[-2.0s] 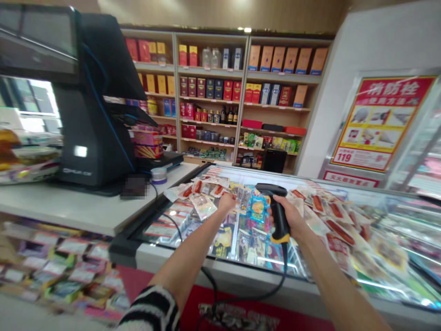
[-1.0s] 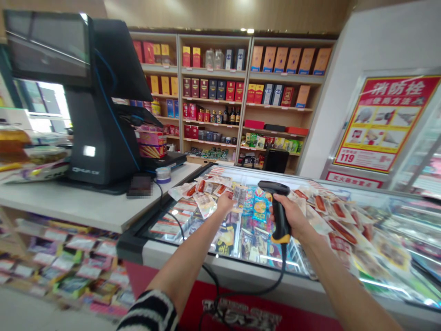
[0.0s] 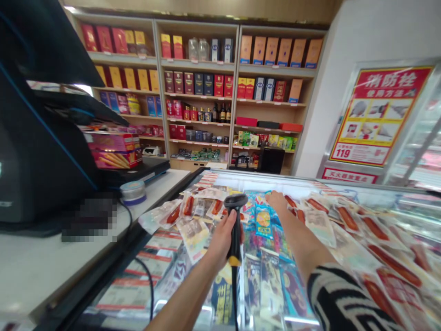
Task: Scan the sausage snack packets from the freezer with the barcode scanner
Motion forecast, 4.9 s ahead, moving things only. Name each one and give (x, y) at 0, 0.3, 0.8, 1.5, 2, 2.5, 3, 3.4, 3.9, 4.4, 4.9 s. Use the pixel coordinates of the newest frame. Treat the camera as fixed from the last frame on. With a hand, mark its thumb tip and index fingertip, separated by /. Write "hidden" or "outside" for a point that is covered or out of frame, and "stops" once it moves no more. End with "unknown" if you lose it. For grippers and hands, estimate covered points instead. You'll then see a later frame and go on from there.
black and yellow barcode scanner: (235, 225) (230, 227) (232, 308) (210, 305) (167, 295) (191, 299) (208, 289) (221, 291) (206, 300) (209, 300) (173, 316)
red sausage packet: (274, 197) (263, 203) (285, 229) (283, 230) (233, 221) (220, 224) (220, 224) (220, 224) hidden hidden hidden
red sausage packet: hidden hidden hidden hidden hidden hidden hidden hidden hidden outside (327, 313)
left hand: (235, 211)/(240, 224) (231, 212)/(236, 224) (239, 287)/(245, 306) (217, 290)/(224, 300) (175, 279)/(183, 290) (198, 284)/(207, 292) (213, 282)/(221, 285) (229, 283)/(234, 285) (213, 287)/(222, 297) (213, 288)/(223, 304) (176, 299)/(197, 298)
right hand: (267, 196)/(271, 195) (264, 207)/(266, 196) (282, 233)/(283, 215) (279, 232)/(280, 215) (236, 220)/(240, 216) (315, 278)/(316, 246) (299, 241)/(302, 224) (354, 293)/(359, 266) (341, 256)/(343, 251) unknown

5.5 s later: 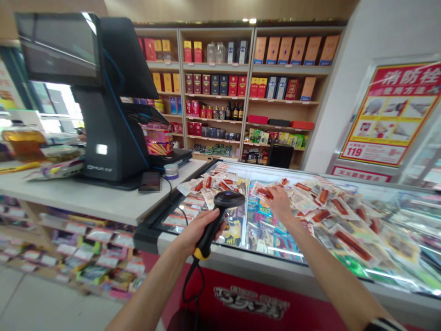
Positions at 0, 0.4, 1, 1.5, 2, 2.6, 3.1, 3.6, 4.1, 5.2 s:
black and yellow barcode scanner: (216, 221) (204, 214) (210, 214) (216, 217) (227, 216) (227, 211) (186, 210) (215, 213) (223, 216) (228, 211)
red sausage packet: (265, 192) (252, 196) (242, 195) hidden hidden hidden hidden hidden hidden hidden
clear packet with dark snack: hidden hidden (281, 197) (271, 193) (266, 193) (265, 193) (231, 195) hidden hidden hidden
small clear snack packet: hidden hidden hidden hidden hidden hidden hidden (287, 210) (280, 194) (271, 191)
left hand: (219, 211)/(225, 220) (207, 205)/(215, 209) (213, 204)/(220, 210) (219, 207)/(227, 214) (228, 207)/(236, 214) (228, 200)/(236, 206) (189, 202)/(196, 205) (217, 204)/(224, 209) (225, 206)/(233, 212) (228, 200)/(238, 207)
right hand: (266, 196)/(265, 188) (254, 198)/(254, 198) (275, 197)/(284, 195) (271, 199)/(273, 190) (264, 200)/(267, 190) (262, 197)/(266, 189) (235, 197)/(238, 190) (283, 211)/(293, 205) (279, 201)/(285, 188) (273, 199)/(278, 185)

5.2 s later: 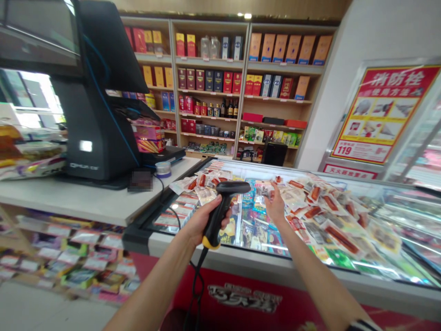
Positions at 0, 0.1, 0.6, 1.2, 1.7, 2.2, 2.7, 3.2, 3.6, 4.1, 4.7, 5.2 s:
black and yellow barcode scanner: (221, 210) (221, 211) (191, 203) (200, 206) (215, 208) (215, 210) (220, 209) (219, 209) (222, 209) (224, 207) (190, 206) (214, 205)
small clear snack packet: (265, 188) (264, 189) (244, 189) hidden hidden hidden hidden hidden hidden hidden hidden hidden
red sausage packet: hidden hidden (272, 196) (272, 196) (262, 196) (271, 188) (258, 202) (264, 194) (269, 193) (267, 192) (230, 192) (245, 201)
left hand: (221, 199)/(232, 205) (221, 198)/(232, 204) (192, 193)/(204, 195) (202, 195)/(210, 198) (218, 198)/(223, 205) (217, 199)/(222, 208) (222, 199)/(229, 206) (220, 198)/(226, 207) (225, 198)/(231, 207) (226, 196)/(231, 205) (195, 195)/(200, 200) (218, 195)/(223, 202)
right hand: (266, 197)/(272, 183) (266, 197)/(271, 183) (243, 192)/(249, 184) (252, 187)/(254, 185) (265, 199)/(268, 198) (275, 193)/(273, 191) (260, 208)/(262, 206) (265, 201)/(268, 201) (270, 200)/(272, 201) (266, 198)/(268, 201) (233, 189)/(235, 189) (287, 200)/(294, 197)

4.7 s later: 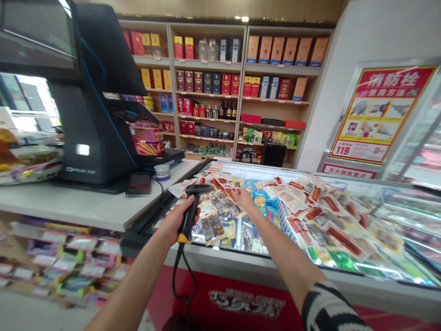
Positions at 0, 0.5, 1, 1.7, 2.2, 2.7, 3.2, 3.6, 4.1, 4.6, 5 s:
black and yellow barcode scanner: (190, 210) (215, 208) (222, 211) (219, 212) (220, 208) (199, 211) (187, 212) (189, 212) (200, 208) (210, 207) (215, 211)
red sausage packet: (231, 194) (246, 204) (246, 204) (246, 204) (246, 204) hidden hidden hidden hidden hidden hidden
white-backed snack packet: hidden (290, 201) (274, 194) (260, 195) (260, 193) (240, 198) (217, 187) (235, 185) (235, 185) (235, 185) hidden
left hand: (195, 198)/(200, 203) (219, 197)/(223, 205) (224, 199)/(230, 213) (222, 200)/(231, 208) (220, 194)/(232, 201) (199, 196)/(209, 202) (189, 197)/(200, 203) (193, 198)/(201, 204) (203, 196)/(210, 201) (213, 196)/(218, 203) (217, 198)/(223, 206)
right hand: (234, 191)/(235, 191) (288, 202)/(295, 198) (281, 194)/(280, 194) (267, 195)/(266, 195) (267, 193)/(266, 194) (238, 199)/(249, 191) (210, 196)/(219, 184) (212, 220)/(222, 198) (215, 199)/(224, 186) (277, 189)/(285, 188) (275, 190)/(277, 181)

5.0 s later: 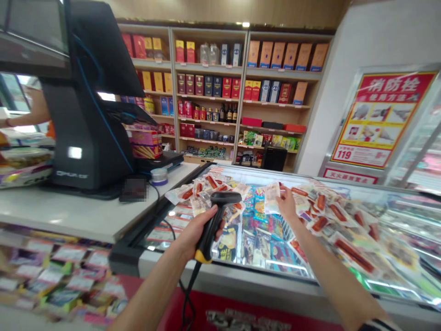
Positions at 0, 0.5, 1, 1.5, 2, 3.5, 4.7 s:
black and yellow barcode scanner: (214, 222) (229, 227) (239, 226) (242, 213) (239, 213) (240, 212) (214, 206)
white-backed sausage packet: (274, 199) (266, 210) (273, 208) (271, 206) (270, 206) (274, 206) hidden
left hand: (216, 209)/(223, 217) (230, 210)/(240, 219) (240, 207)/(253, 216) (240, 194)/(254, 204) (237, 193)/(251, 207) (246, 200)/(247, 212) (219, 198)/(220, 209)
right hand: (278, 197)/(280, 187) (271, 205)/(272, 196) (274, 204)/(276, 195) (274, 205)/(277, 195) (273, 206)/(276, 195) (274, 206)/(278, 195) (258, 191)/(258, 189)

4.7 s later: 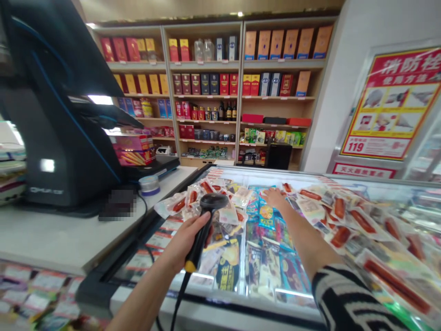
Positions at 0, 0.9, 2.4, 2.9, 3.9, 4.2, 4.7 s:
black and yellow barcode scanner: (204, 226) (216, 249) (220, 259) (212, 255) (154, 248) (181, 249) (203, 263)
red sausage packet: hidden (301, 228) (289, 234) (285, 237) (228, 214) (233, 215) hidden
small red sausage packet: hidden (277, 228) (277, 228) (277, 228) (277, 228) (273, 222) (274, 216)
left hand: (210, 216)/(213, 229) (225, 235)/(228, 250) (230, 243)/(233, 257) (225, 241)/(225, 258) (164, 232)/(169, 246) (191, 232)/(197, 241) (211, 245)/(216, 264)
right hand: (262, 196)/(261, 193) (285, 216)/(293, 201) (274, 216)/(277, 207) (273, 214)/(273, 204) (242, 201)/(241, 193) (269, 215)/(275, 206) (272, 216)/(270, 202)

